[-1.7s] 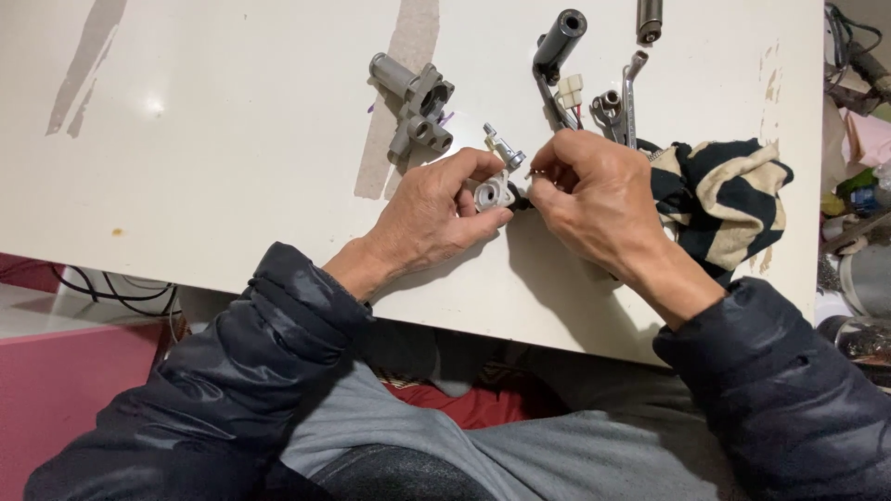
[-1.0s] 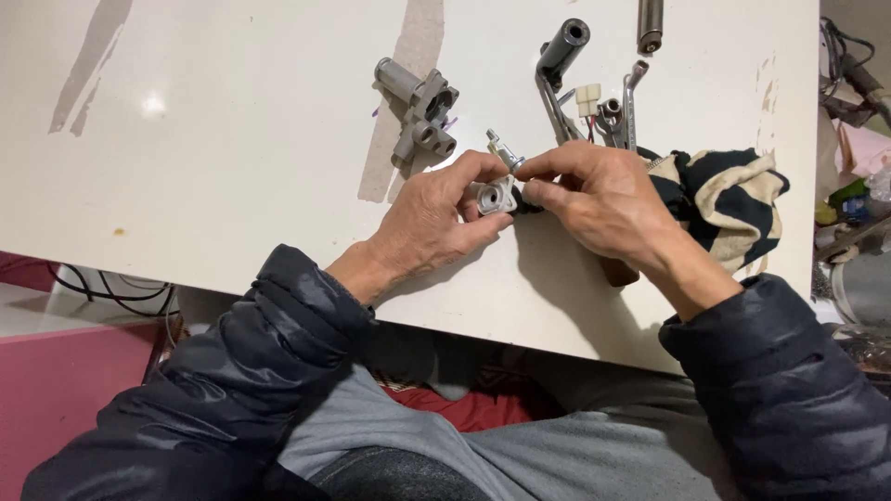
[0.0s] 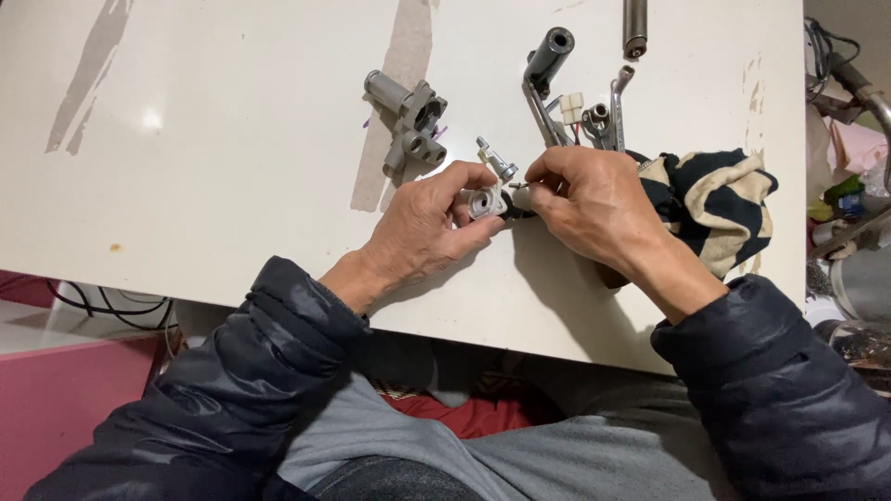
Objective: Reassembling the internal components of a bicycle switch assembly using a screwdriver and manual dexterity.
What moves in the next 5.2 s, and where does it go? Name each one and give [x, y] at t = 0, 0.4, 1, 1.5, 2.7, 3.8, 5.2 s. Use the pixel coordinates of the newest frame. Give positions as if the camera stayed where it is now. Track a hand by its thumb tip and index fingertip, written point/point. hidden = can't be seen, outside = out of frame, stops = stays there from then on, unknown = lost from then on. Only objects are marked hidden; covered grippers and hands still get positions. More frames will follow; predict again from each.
black plastic switch cap: [511, 207] [508, 210] [503, 198] [504, 199] [507, 197] [504, 196] [503, 188]
left hand: [494, 220]/[488, 186] [492, 223]/[494, 180] [486, 221]/[490, 176] [488, 225]/[496, 177] [485, 220]/[500, 171] [485, 220]/[497, 172] [480, 194]/[497, 158]
right hand: [539, 188]/[528, 182] [534, 193]/[524, 188] [536, 219]/[532, 194] [539, 207]/[526, 192] [530, 196]/[530, 189] [531, 198]/[531, 189] [527, 180]/[533, 163]

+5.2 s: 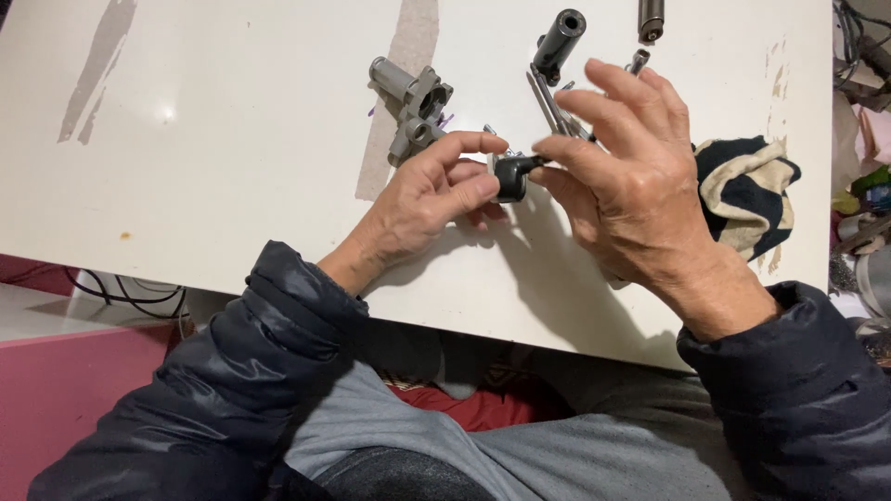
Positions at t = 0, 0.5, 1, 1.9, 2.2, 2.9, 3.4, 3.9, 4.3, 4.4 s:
left hand: [489, 184]/[507, 147] [482, 179]/[502, 157] [488, 193]/[503, 174] [478, 176]/[502, 162] [478, 174]/[503, 162] [491, 197]/[501, 163] [493, 206]/[495, 161] [494, 205]/[486, 171] [492, 222]/[499, 167] [493, 223]/[501, 169]
right hand: [538, 170]/[543, 152] [513, 200]/[526, 166] [523, 205]/[528, 183] [525, 203]/[523, 156] [531, 198]/[516, 166] [520, 208]/[521, 165] [515, 200]/[528, 167] [520, 203]/[524, 151] [520, 196]/[523, 154] [515, 209]/[509, 171]

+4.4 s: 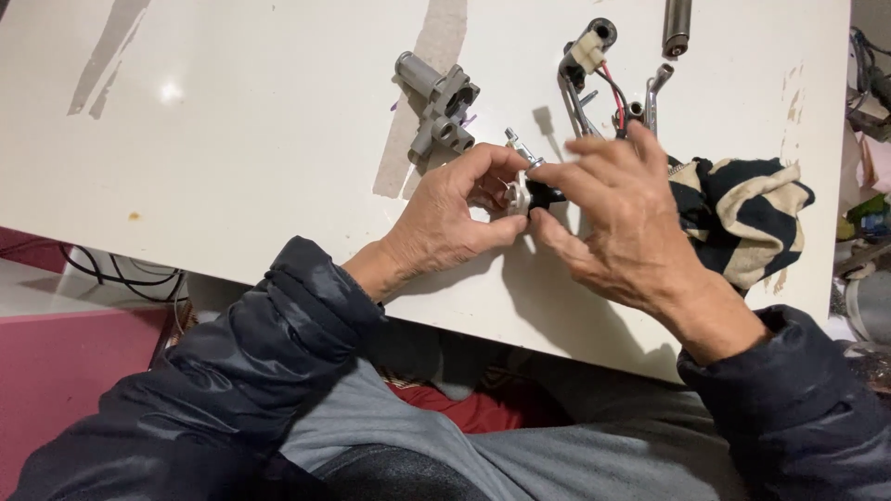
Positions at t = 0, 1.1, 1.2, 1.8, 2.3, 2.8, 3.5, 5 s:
white round switch body with cable: [519, 195] [522, 209] [521, 209] [523, 205] [527, 212] [532, 212] [533, 210] [528, 197]
black plastic switch cap: [542, 193] [544, 208] [544, 208] [545, 204] [547, 212] [552, 215] [556, 216] [607, 186]
left hand: [515, 226]/[529, 172] [520, 237]/[528, 195] [518, 236]/[527, 194] [517, 236]/[527, 189] [527, 252]/[533, 192] [532, 249]/[545, 184] [533, 242]/[541, 194] [527, 217]/[533, 181]
right hand: [538, 214]/[536, 175] [538, 229]/[537, 198] [538, 230]/[541, 202] [546, 227]/[540, 192] [552, 240]/[541, 191] [556, 241]/[547, 195] [558, 247]/[546, 194] [600, 214]/[585, 189]

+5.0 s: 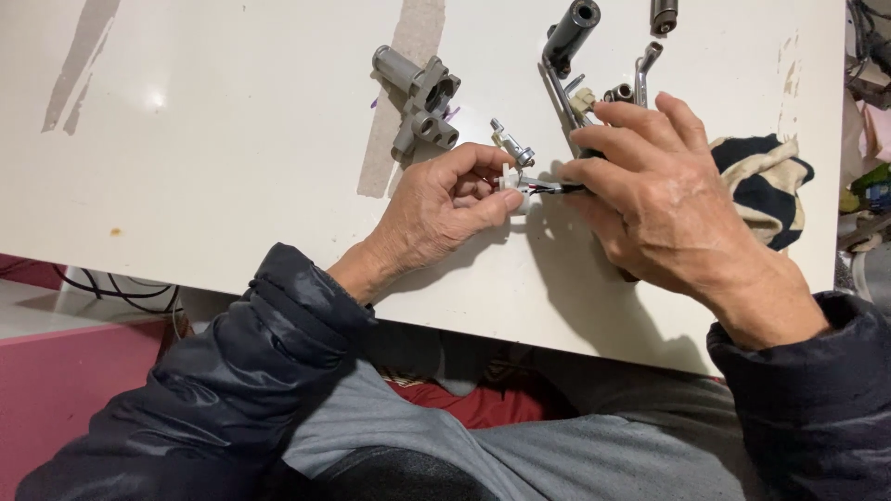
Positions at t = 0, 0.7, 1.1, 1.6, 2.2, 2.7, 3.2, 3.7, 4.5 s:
white round switch body with cable: [511, 186] [510, 185] [510, 187] [506, 180] [502, 172] [501, 166] [494, 169] [496, 177] [496, 180]
black plastic switch cap: [590, 170] [619, 127] [612, 133] [611, 132] [599, 151] [599, 184] [592, 190] stops
left hand: [511, 206]/[515, 169] [493, 179]/[517, 152] [490, 176]/[518, 155] [485, 165]/[515, 146] [491, 164]/[503, 136] [498, 183]/[506, 127] [505, 203]/[512, 149] [509, 211]/[515, 163] [508, 216]/[515, 165]
right hand: [586, 198]/[568, 174] [641, 133]/[636, 118] [640, 141]/[628, 118] [654, 137]/[631, 122] [614, 154]/[618, 138] [609, 151]/[611, 145] [601, 154]/[604, 149] stops

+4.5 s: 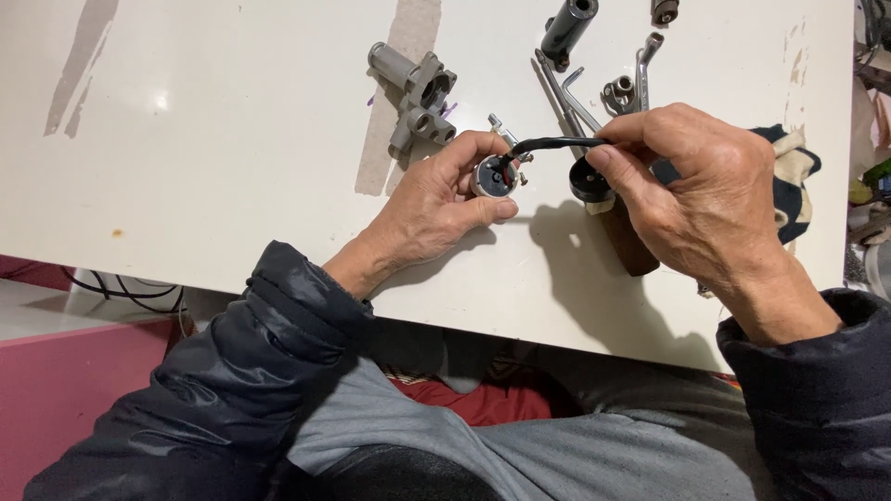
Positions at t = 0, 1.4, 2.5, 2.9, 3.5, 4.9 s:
white round switch body with cable: [496, 177] [496, 178] [497, 178] [496, 178] [495, 174] [477, 158]
black plastic switch cap: [590, 180] [587, 181] [586, 182] [585, 182] [587, 183] [574, 84]
silver lock cylinder: [505, 135] [505, 135] [505, 135] [505, 135] [505, 135] [482, 98]
left hand: [509, 213]/[515, 162] [510, 213]/[515, 163] [511, 214]/[515, 163] [511, 212]/[515, 165] [511, 208]/[514, 159] [502, 178]/[484, 133]
right hand: [599, 153]/[601, 146] [597, 159]/[597, 149] [596, 159]/[597, 150] [595, 160]/[595, 153] [594, 163]/[594, 146] [494, 153]/[488, 151]

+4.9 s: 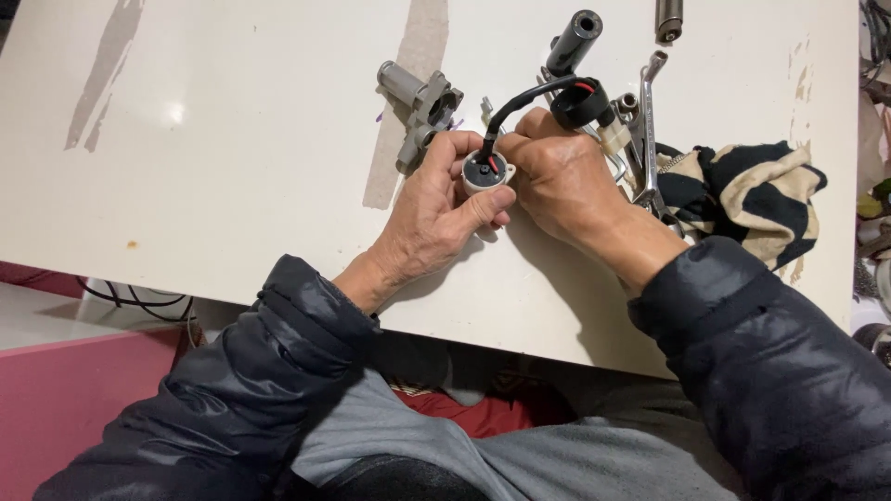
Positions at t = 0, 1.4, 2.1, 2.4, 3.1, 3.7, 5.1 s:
white round switch body with cable: [484, 173] [498, 185] stops
black plastic switch cap: [579, 103] [598, 123] [582, 123] [580, 126] [589, 123] stops
left hand: [508, 193]/[491, 148] [526, 217]/[507, 159] [524, 224]/[506, 163] [526, 224]/[510, 163] [521, 227]/[505, 171] [520, 230]/[506, 174] [522, 225]/[509, 166]
right hand: [502, 166]/[495, 165] [528, 179]/[524, 169] [520, 158]/[518, 163] [519, 158]/[517, 170] [522, 165]/[520, 175] [524, 165]/[524, 174] [531, 181]/[526, 172]

